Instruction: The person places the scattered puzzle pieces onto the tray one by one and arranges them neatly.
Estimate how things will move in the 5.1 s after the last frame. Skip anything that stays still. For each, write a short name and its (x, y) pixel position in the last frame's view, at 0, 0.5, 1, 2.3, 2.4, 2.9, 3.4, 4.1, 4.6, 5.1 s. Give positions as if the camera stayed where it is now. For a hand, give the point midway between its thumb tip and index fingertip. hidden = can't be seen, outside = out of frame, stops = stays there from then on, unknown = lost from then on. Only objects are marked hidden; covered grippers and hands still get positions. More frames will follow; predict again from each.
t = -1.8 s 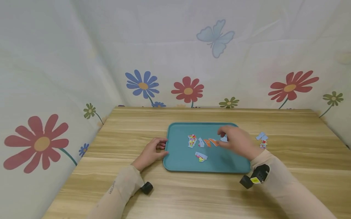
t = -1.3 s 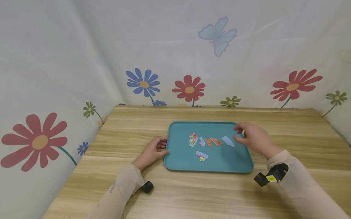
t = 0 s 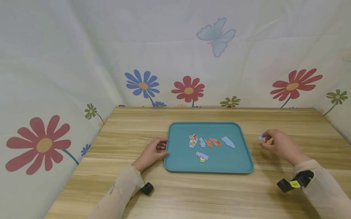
light blue puzzle piece with red and yellow pattern: (265, 141) (266, 141) (266, 141) (265, 140) (265, 140) (266, 140) (265, 139) (256, 137) (244, 141) (231, 149)
right hand: (255, 141) (258, 143) (259, 142) (258, 141) (258, 141) (259, 140) (260, 140) (249, 138) (238, 143) (225, 149)

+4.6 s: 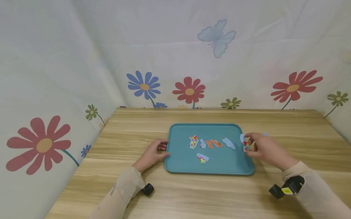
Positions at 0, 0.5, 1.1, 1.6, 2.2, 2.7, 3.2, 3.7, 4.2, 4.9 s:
light blue puzzle piece with red and yellow pattern: (245, 142) (232, 150) (220, 156) (215, 158) stops
right hand: (239, 144) (226, 150) (215, 156) (213, 158) (212, 160) (218, 153) (227, 141) (237, 136) (245, 134) (254, 135)

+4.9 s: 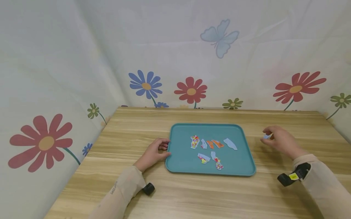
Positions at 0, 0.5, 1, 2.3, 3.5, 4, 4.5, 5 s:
narrow plain light blue puzzle piece: (267, 137) (265, 138) (265, 137) (267, 137) (255, 136) (243, 146) (235, 152) (231, 156)
right hand: (255, 136) (259, 137) (260, 138) (260, 138) (248, 138) (238, 146) (231, 151) (225, 155)

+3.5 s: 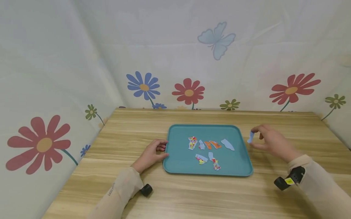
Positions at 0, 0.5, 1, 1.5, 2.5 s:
narrow plain light blue puzzle piece: (251, 137) (240, 146) (232, 152) (228, 156) (224, 160)
right hand: (245, 138) (236, 147) (228, 152) (223, 155) (220, 159)

